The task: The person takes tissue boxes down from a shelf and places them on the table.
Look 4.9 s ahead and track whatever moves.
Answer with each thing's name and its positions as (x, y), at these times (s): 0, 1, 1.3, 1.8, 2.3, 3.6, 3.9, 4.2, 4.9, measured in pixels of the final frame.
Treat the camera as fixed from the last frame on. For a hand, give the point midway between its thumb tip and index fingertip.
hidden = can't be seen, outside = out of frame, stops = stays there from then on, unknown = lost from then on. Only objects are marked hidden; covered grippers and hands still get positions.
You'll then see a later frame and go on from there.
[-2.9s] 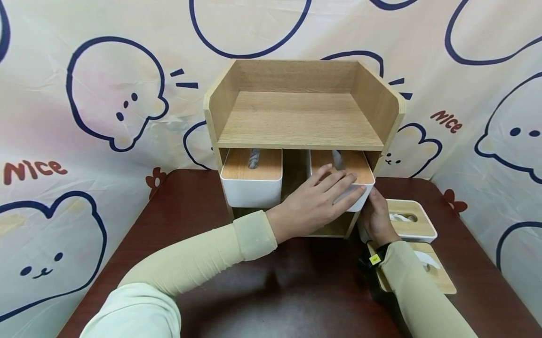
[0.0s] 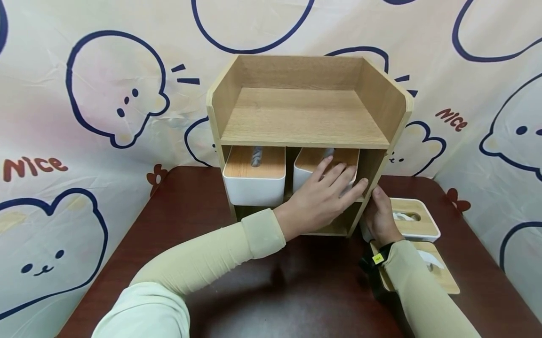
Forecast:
left hand: (349, 188) (347, 185) (343, 183) (347, 182) (346, 184) (347, 191) (350, 193) (352, 195) (352, 205)

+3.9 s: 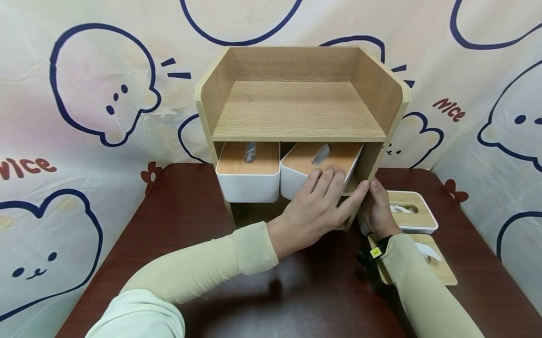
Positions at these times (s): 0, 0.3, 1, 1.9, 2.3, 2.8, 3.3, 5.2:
white tissue box with wooden lid: (319, 165) (320, 166) (325, 171) (328, 177) (332, 183) (337, 186) (340, 184) (328, 209)
left hand: (347, 188) (348, 190) (349, 201) (338, 218) (331, 225) (321, 226) (308, 217) (295, 230)
right hand: (360, 173) (360, 173) (361, 172) (362, 171) (362, 171) (363, 176) (397, 176) unknown

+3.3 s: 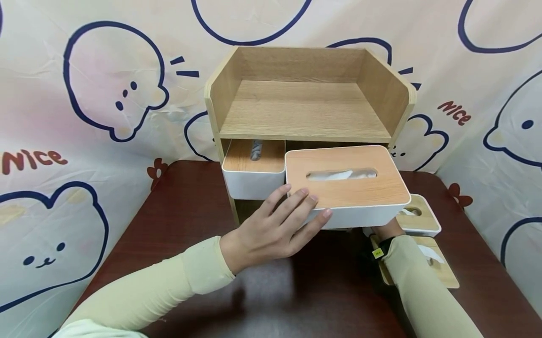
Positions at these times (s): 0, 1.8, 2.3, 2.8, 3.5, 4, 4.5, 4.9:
white tissue box with wooden lid: (345, 183) (332, 207) (330, 212) (326, 217) (323, 223) (321, 226) (318, 231) (317, 235)
left hand: (312, 215) (299, 228) (294, 234) (292, 240) (291, 247) (290, 250) (289, 255) (289, 259)

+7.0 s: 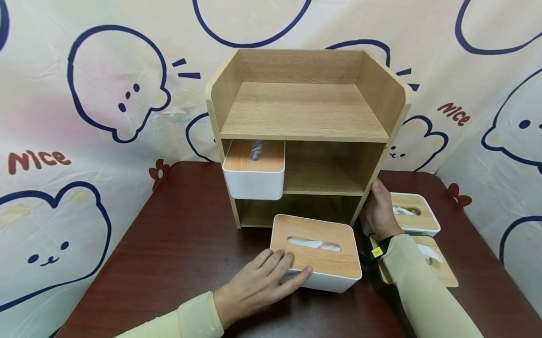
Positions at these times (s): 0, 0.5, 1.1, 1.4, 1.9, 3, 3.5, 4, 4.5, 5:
left hand: (291, 271) (290, 270) (296, 275) (296, 275) (295, 277) (300, 292) (298, 284) stops

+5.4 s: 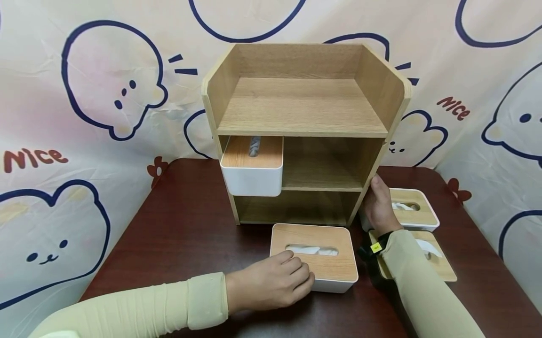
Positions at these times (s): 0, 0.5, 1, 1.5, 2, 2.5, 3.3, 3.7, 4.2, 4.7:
left hand: (300, 277) (299, 274) (298, 261) (293, 236) (291, 222) (288, 207) (287, 188) (285, 182) (283, 175) (281, 173)

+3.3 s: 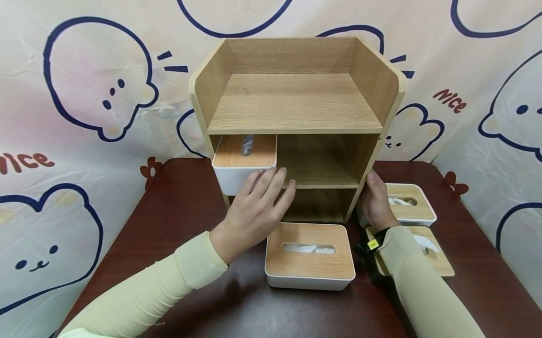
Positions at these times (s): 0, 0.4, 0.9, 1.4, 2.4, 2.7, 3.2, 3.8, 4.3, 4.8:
white tissue box with wooden lid: (246, 161) (246, 161) (246, 161) (245, 160) (248, 160) (248, 161) (249, 161) (250, 161) (253, 165) (257, 168)
left hand: (281, 188) (279, 181) (277, 174) (275, 172) (274, 178) (273, 178) (273, 180) (272, 182) (270, 191) (264, 201)

